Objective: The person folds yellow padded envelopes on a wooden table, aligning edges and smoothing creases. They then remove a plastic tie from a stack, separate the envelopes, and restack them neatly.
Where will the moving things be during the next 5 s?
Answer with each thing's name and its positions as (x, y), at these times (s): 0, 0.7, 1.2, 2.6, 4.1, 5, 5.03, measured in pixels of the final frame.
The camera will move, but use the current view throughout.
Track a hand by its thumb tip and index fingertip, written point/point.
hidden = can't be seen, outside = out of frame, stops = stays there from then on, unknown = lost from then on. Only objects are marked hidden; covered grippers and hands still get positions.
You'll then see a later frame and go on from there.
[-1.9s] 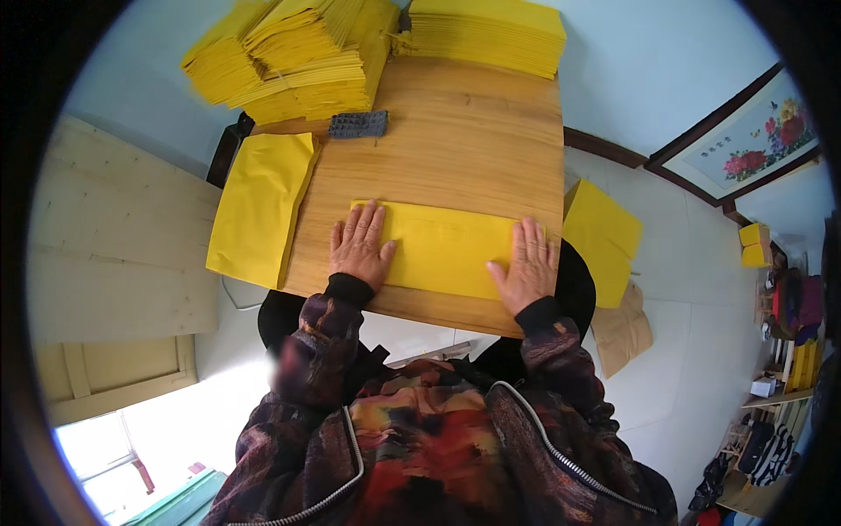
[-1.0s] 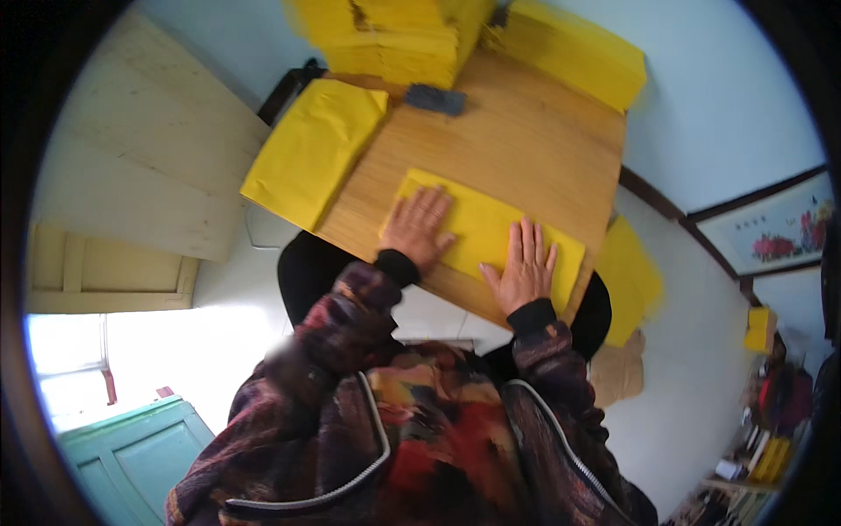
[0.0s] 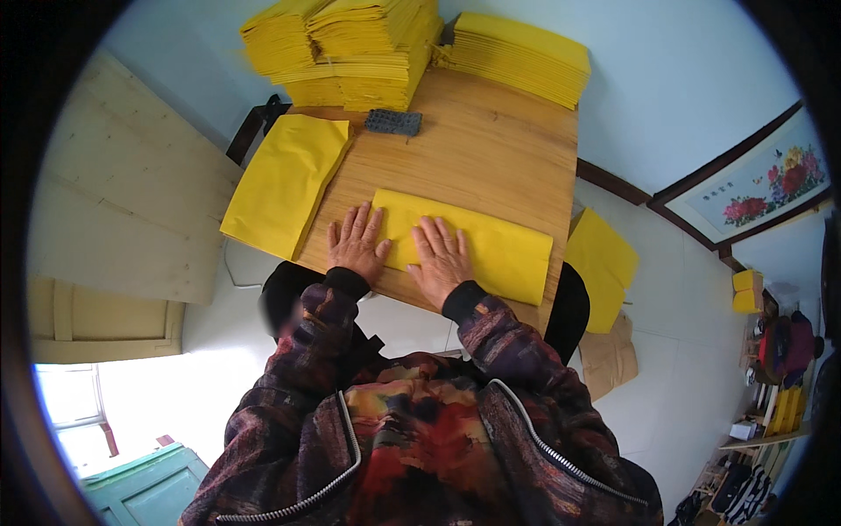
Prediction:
folded yellow envelope: (470, 247) (460, 240) (435, 275) (461, 144) (477, 287) (479, 142) (474, 150)
left hand: (386, 243)/(377, 210) (409, 321)/(401, 303) (421, 295)/(427, 293) (439, 205)/(440, 193) (438, 281)/(426, 257) (442, 200)/(447, 175) (445, 202)/(449, 180)
right hand: (410, 269)/(418, 229) (479, 235)/(487, 200) (455, 271)/(462, 254) (475, 219)/(473, 208) (475, 330)/(456, 334) (515, 219)/(516, 209) (507, 222)/(506, 215)

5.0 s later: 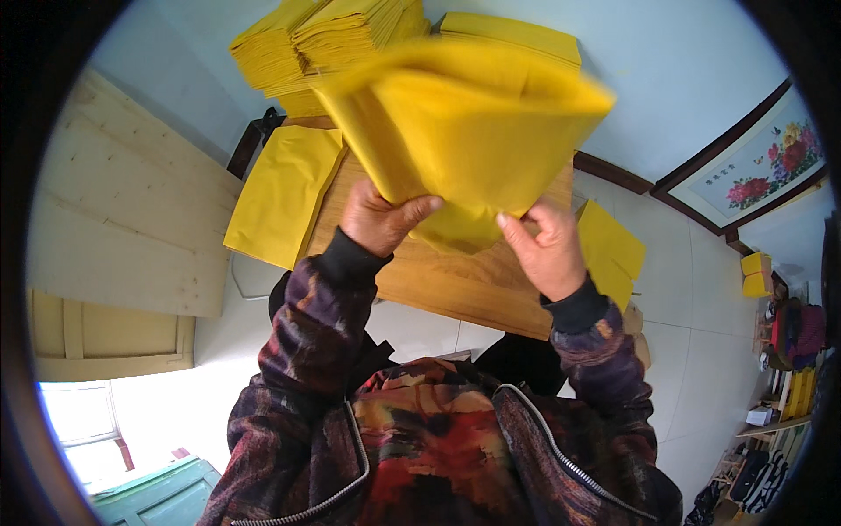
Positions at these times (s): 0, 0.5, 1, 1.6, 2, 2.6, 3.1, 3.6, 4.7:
folded yellow envelope: (463, 147) (485, 142) (456, 236) (455, 231) (443, 239) (452, 237) (444, 235) (453, 235) (454, 238)
left hand: (437, 202)/(440, 179) (445, 198)/(451, 175) (431, 213)/(439, 187) (458, 252)/(441, 213) (399, 252)/(377, 217) stops
right hand: (501, 218)/(500, 211) (487, 230)/(483, 223) (447, 312)/(441, 293) (480, 229)/(479, 199) (445, 236)/(455, 206) (500, 232)/(528, 197) (426, 238)/(441, 201) (531, 220)/(541, 205) (528, 226)/(539, 233)

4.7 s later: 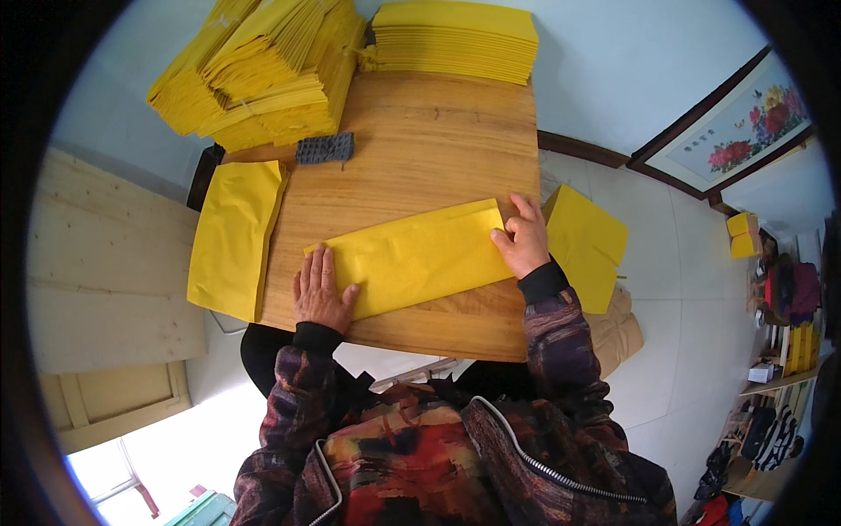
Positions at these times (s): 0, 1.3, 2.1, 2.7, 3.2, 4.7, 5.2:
right hand: (494, 234)/(507, 240) (498, 233)/(508, 235) (499, 233)/(508, 233) (494, 234)/(473, 206) (499, 231)/(475, 204) (502, 236)/(526, 203) (501, 276)/(509, 263)

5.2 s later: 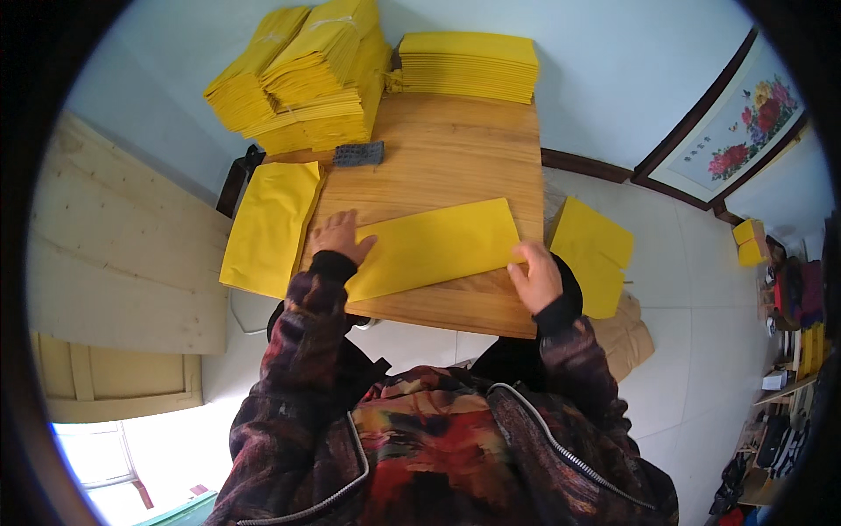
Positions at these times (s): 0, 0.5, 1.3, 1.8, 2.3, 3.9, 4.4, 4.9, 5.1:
folded yellow envelope: (430, 249) (431, 251) (471, 221) (477, 39) (465, 46) (469, 54) stops
left hand: (373, 242)/(353, 217) (360, 273)/(340, 265) (387, 229)/(369, 202) (406, 23)/(388, 14) (396, 33)/(380, 28) (415, 97)/(412, 94) (396, 80)/(395, 83) (390, 73)/(387, 81) (393, 73)/(392, 79)
right hand: (511, 263)/(518, 252) (507, 245)/(529, 234) (551, 215)/(559, 215) (544, 41)/(546, 46) (530, 45)/(534, 51) (544, 69)/(533, 73) stops

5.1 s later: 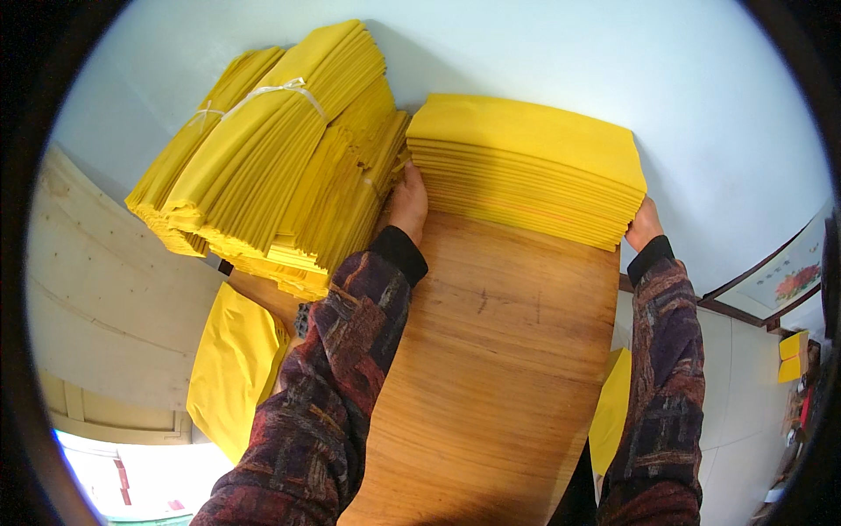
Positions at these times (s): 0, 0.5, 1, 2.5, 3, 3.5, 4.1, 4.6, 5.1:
untied stack of folded yellow envelopes: (524, 171) (520, 186) (523, 230) (476, 228) (470, 230) (481, 225) (526, 314) (538, 331) (538, 327)
crumpled yellow tie strip: (392, 177) (392, 177) (392, 177) (392, 177) (392, 177) (392, 177) (392, 177) (425, 141) (418, 389)
left hand: (407, 162)/(412, 165) (393, 191)/(397, 193) (379, 208)/(384, 203) (400, 285)/(420, 269) (413, 307)/(431, 288) (411, 221)/(434, 222) (466, 312)/(470, 295) (447, 175)/(440, 161) (446, 348)/(461, 330)
right hand: (629, 183)/(614, 182) (627, 196)/(612, 195) (640, 264)/(623, 249) (568, 243)/(538, 233) (562, 219)/(516, 220) (579, 235)/(538, 233) (615, 340)/(572, 325) (633, 385)/(596, 363) (617, 334)/(570, 324)

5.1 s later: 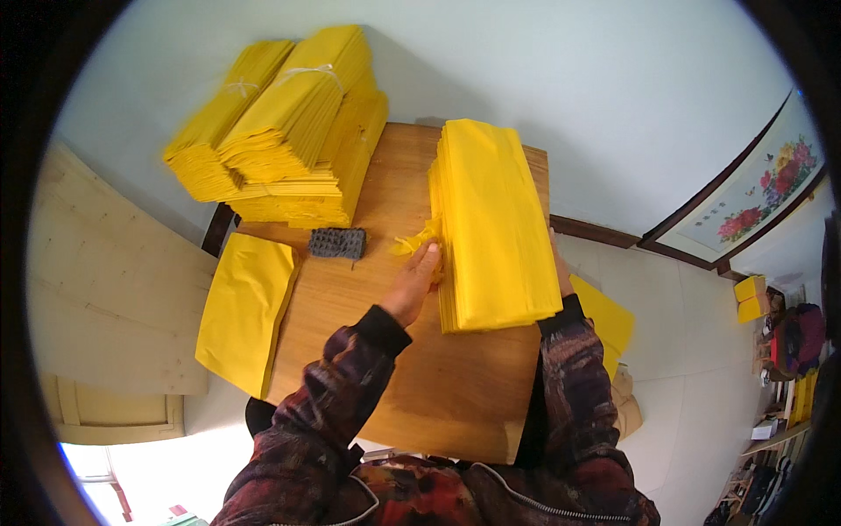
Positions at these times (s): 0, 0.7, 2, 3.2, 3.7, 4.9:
untied stack of folded yellow envelopes: (491, 226) (437, 297) (376, 371) (442, 349) (412, 363) (382, 355)
crumpled yellow tie strip: (420, 243) (332, 375) (315, 470) (586, 488) outside (357, 349)
left hand: (429, 245)/(436, 241) (361, 352)/(369, 336) (303, 364)/(307, 356) (422, 317)/(461, 300) (376, 340)/(369, 336) (358, 349)/(360, 347)
right hand: (551, 230)/(516, 231) (518, 304)/(490, 298) (428, 410)/(431, 404) (618, 414)/(618, 388) (591, 456)/(587, 410) (422, 342)/(410, 304)

